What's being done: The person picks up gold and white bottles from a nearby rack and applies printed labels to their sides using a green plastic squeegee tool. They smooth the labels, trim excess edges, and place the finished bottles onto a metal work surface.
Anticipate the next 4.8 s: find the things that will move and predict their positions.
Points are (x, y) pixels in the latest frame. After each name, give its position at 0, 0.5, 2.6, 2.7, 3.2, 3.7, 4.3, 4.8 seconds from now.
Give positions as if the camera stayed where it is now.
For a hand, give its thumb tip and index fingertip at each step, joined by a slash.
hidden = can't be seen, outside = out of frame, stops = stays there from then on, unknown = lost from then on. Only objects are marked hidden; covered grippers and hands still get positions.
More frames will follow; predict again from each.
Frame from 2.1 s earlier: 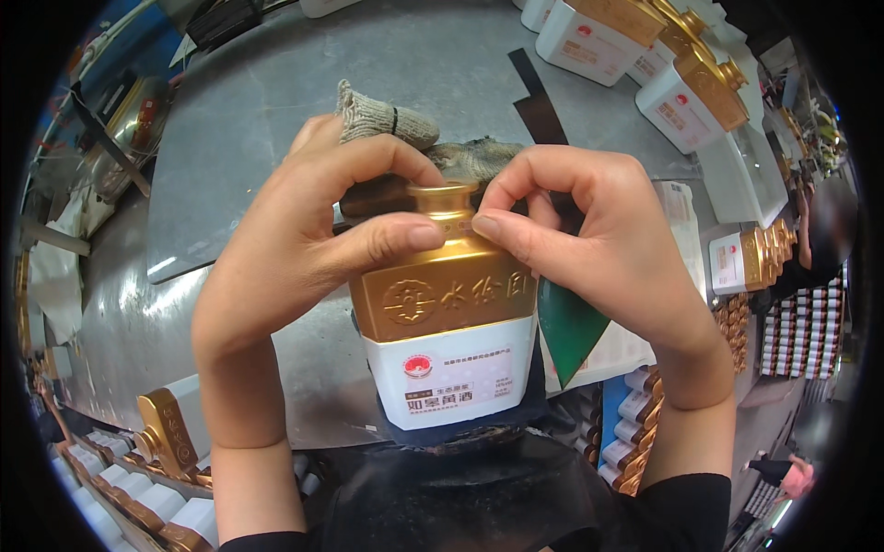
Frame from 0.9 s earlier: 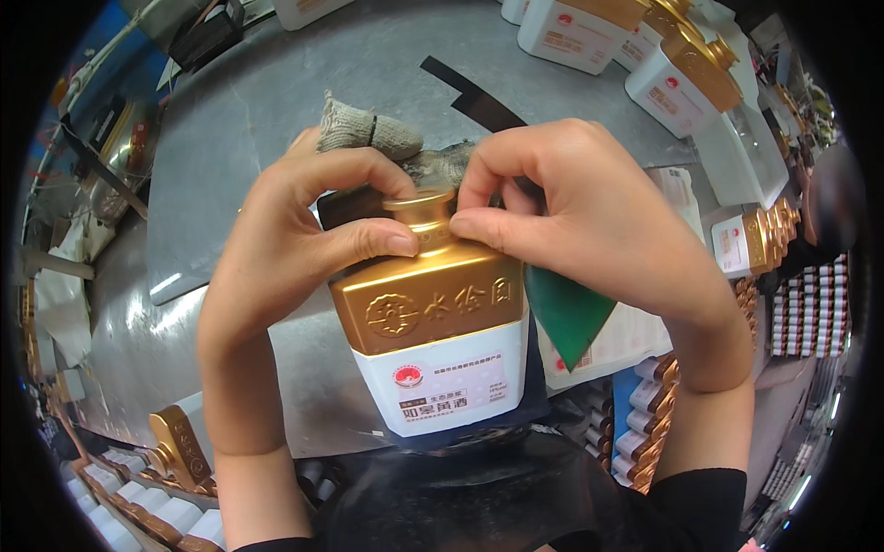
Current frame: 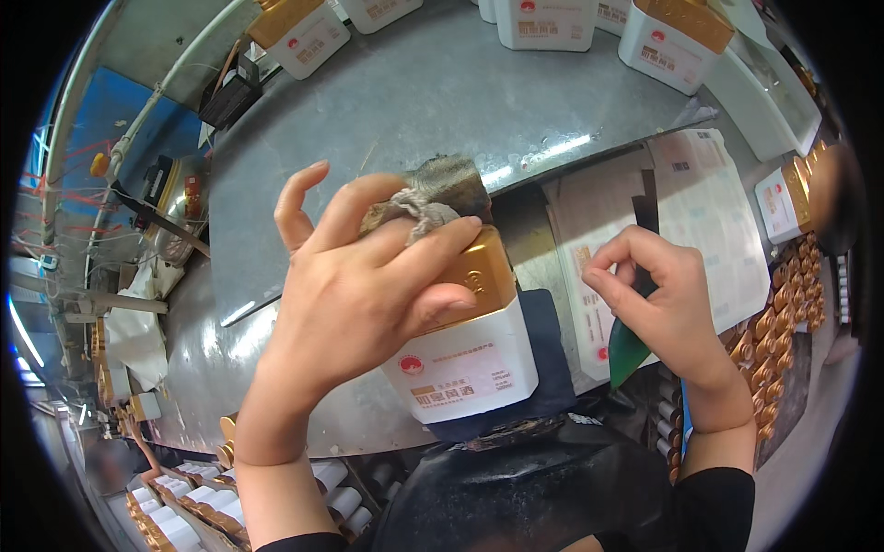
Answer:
gold and white bottle: (453, 331) (450, 322) (647, 66) stops
gold and white bottle: hidden hidden (273, 434) (285, 424) (437, 284) (394, 316) (385, 286) (428, 293)
green plastic squeegee: (627, 348) (655, 339) hidden hidden (750, 317) (707, 242) (725, 318) (720, 367)
thin metal blade: (645, 204) (665, 196) hidden hidden hidden (711, 166) (716, 324) (755, 338)
printed text label with barcode: (707, 149) (707, 149) (707, 149) (707, 149) (707, 149) (694, 159) (730, 305) (729, 352)
left hand: (491, 301)/(445, 225) (435, 316)/(421, 253) (269, 451)/(259, 432) (270, 451)/(268, 417) (367, 289)/(380, 269) (276, 331)/(304, 296) (300, 336)/(297, 295) (311, 364)/(288, 315)
right hand: (593, 275)/(604, 276) (619, 270)/(626, 269) (708, 84)/(699, 99) (718, 279)/(704, 262) (765, 298)/(752, 275) (699, 199)/(687, 176) (695, 337)/(705, 299) (721, 342)/(723, 334)

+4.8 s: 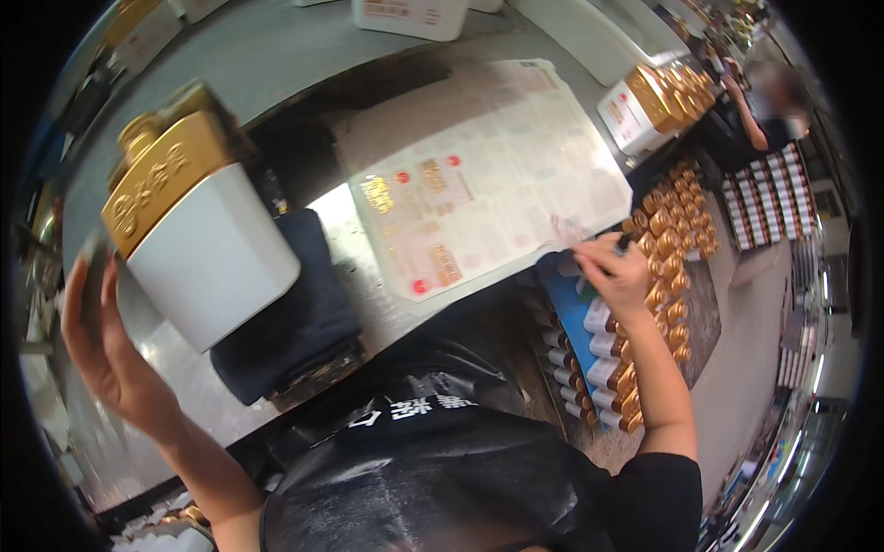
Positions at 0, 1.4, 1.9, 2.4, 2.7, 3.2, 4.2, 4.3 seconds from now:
gold and white bottle: (197, 232) (209, 241) (199, 245) stops
green plastic squeegee: (590, 283) (308, 286) (343, 308) (329, 297) stops
thin metal blade: (624, 243) (300, 360) (291, 120) (284, 102) stops
printed text label with barcode: (569, 232) (148, 293) (169, 295) (169, 286) (170, 292) (180, 290) stops
left hand: (101, 314)/(82, 263) (262, 338)/(143, 249) (207, 325)/(127, 226) (178, 292)/(127, 221) (176, 308)/(126, 223) (186, 304)/(131, 230) (197, 322)/(135, 235) (197, 322)/(135, 235)
right hand: (583, 256)/(581, 247) (286, 323)/(241, 309) (271, 275)/(266, 159) (257, 258)/(269, 149) (265, 268)/(268, 148) stops

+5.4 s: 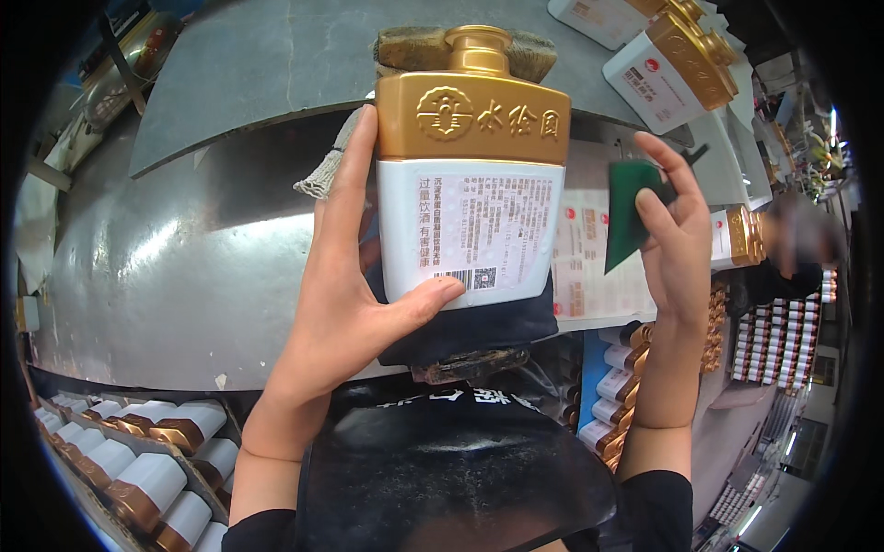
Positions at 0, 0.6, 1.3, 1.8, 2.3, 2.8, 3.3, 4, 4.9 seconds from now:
gold and white bottle: (468, 182) (470, 179) (474, 177) (462, 188) (448, 177) (410, 179) (363, 187) (364, 185) (439, 165)
green plastic squeegee: (630, 207) (470, 301) (431, 326) (554, 224) (529, 349) (603, 327) (622, 357) (623, 347) (671, 363)
thin metal blade: (691, 157) (568, 417) (614, 328) (667, 262) (632, 268) (623, 256) (632, 292) hidden hidden
printed text label with barcode: (481, 232) (485, 227) (486, 229) (461, 233) (440, 219) hidden hidden hidden hidden
printed label with red logo: hidden hidden hidden hidden hidden (590, 234) (605, 273) (615, 306) (672, 316)
left hand: (461, 280)/(366, 124) (390, 258)/(352, 145) (335, 214)/(344, 150) (311, 221)/(332, 160) (431, 304)/(314, 153) (378, 282)/(385, 196) (345, 313)/(304, 216) (216, 221)/(228, 155) (395, 325)/(428, 318)
right hand: (639, 188)/(634, 142) (487, 324)/(472, 329) (487, 283)/(466, 277) (558, 267)/(552, 260) (552, 336)/(552, 324) (612, 288)/(604, 259) (626, 326)/(620, 290) (636, 305)/(622, 314) (690, 317)/(693, 317)

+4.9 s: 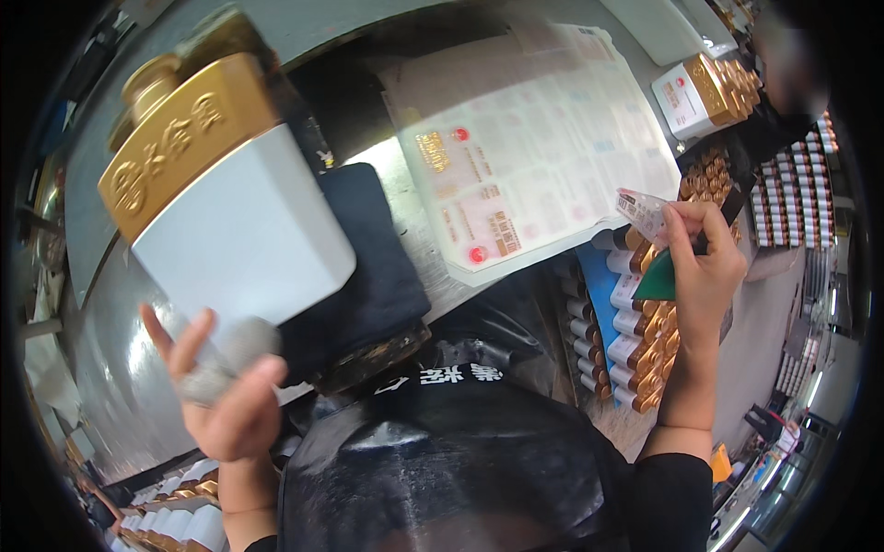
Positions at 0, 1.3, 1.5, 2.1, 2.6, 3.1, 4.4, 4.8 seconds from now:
gold and white bottle: (224, 196) (204, 226) (221, 214) (219, 217) (207, 220) (229, 204) (244, 199) (221, 221)
green plastic squeegee: (658, 279) (414, 294) (388, 298) (396, 302) (393, 328) (386, 442) (380, 441) (379, 443)
thin metal blade: hidden (387, 39) (365, 155) (366, 161) (409, 82) (371, 301) (368, 291) (366, 293)
printed label with red logo: (645, 214) (230, 265) (246, 260) (242, 263) (234, 266) (249, 247) (264, 230) (239, 264)
left hand: (263, 358)/(263, 352) (193, 272)/(120, 197) (182, 250)/(119, 187) (211, 290)/(124, 195) (198, 290)/(114, 215) (211, 276)/(226, 215) (245, 271)/(290, 221) (214, 216)/(164, 120)
right hand: (667, 212)/(671, 210) (308, 203)/(343, 107) (302, 231)/(316, 104) (309, 264)/(314, 110) (352, 234)/(334, 129) (366, 366)/(327, 349) (358, 359)/(325, 341) (358, 361)/(323, 345)

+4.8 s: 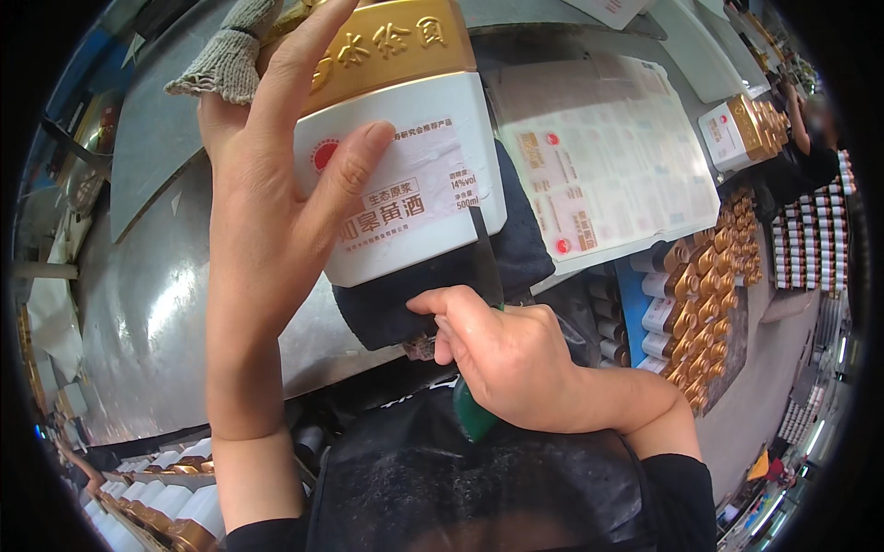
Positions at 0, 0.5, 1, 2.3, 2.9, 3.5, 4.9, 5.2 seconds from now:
gold and white bottle: (394, 138) (399, 128) (395, 133) (409, 123) (361, 125) (383, 140) (374, 131) (373, 133)
green plastic squeegee: (475, 411) (475, 409) (474, 412) hidden (584, 267) (531, 243) (611, 145) (585, 110)
thin metal blade: (485, 255) (483, 254) (481, 257) (423, 227) (613, 74) (528, 23) hidden (694, 7)
printed label with red logo: (401, 186) (418, 183) (419, 188) (408, 169) (374, 168) (403, 191) (397, 181) (397, 179)
left hand: (377, 135)/(370, 20) (370, 172)/(432, 131) (375, 192)/(431, 133) (393, 169)/(424, 102) (257, 176)/(218, 98) (354, 160)/(250, 84) (387, 239)/(262, 99) (390, 237)/(273, 112)
right hand: (462, 324)/(431, 303) (459, 325)/(430, 303) (457, 327)/(426, 308) (387, 324)/(407, 299) (522, 153)/(523, 125) (448, 169)/(476, 58) (572, 38)/(526, 47) (576, 108)/(586, 35)

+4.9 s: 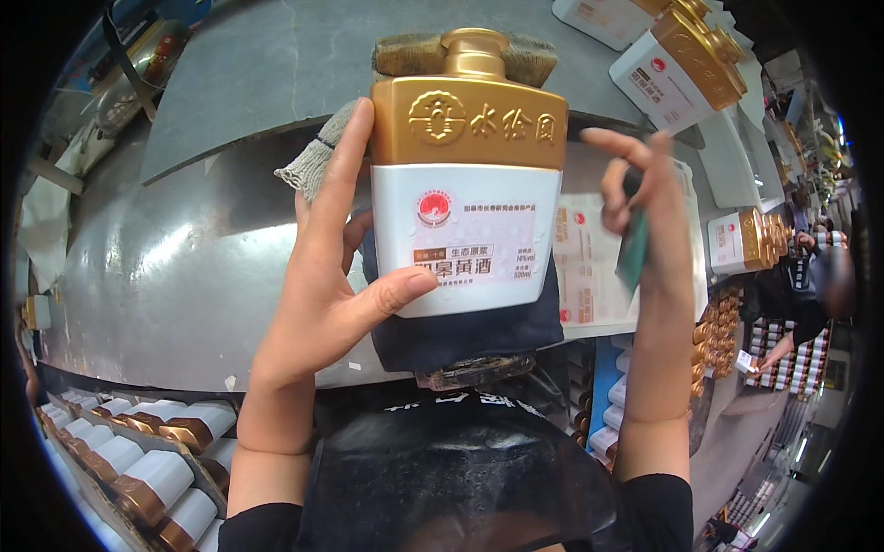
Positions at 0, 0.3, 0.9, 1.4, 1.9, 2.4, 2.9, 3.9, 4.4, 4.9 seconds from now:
gold and white bottle: (466, 189) (461, 188) (449, 191) (465, 188) (448, 173) (412, 183) (335, 215) (327, 202) (332, 178) (319, 187)
green plastic squeegee: (634, 246) (628, 219) (454, 190) (550, 298) (357, 181) (567, 343) (615, 313) (623, 385) (634, 374) (629, 377)
thin metal blade: hidden (739, 164) (694, 137) (645, 393) (441, 272) (673, 287) (621, 236) (645, 303) (663, 314) (653, 325)
printed label with red logo: (472, 239) (469, 234) (462, 243) (471, 236) (430, 236) (401, 237) (325, 277) (302, 267) (303, 226) (292, 231)
small text strip label: hidden hidden hidden hidden hidden hidden (578, 250) (610, 289) stops
left hand: (454, 286)/(362, 113) (448, 280)/(369, 130) (350, 262)/(324, 164) (351, 248)/(343, 170) (320, 245)/(325, 177) (270, 217)/(282, 166) (242, 193)/(243, 154) (229, 199)/(230, 161) (236, 190)/(235, 138) (226, 179)/(226, 134)
right hand: (633, 152)/(590, 141) (622, 217)/(648, 158) (492, 224)/(476, 202) (570, 300)/(556, 306) (424, 281)/(408, 261) (591, 336)/(588, 326) (602, 268)/(594, 246) (618, 332)/(618, 302) (640, 330)/(642, 305) (629, 336)/(635, 309)

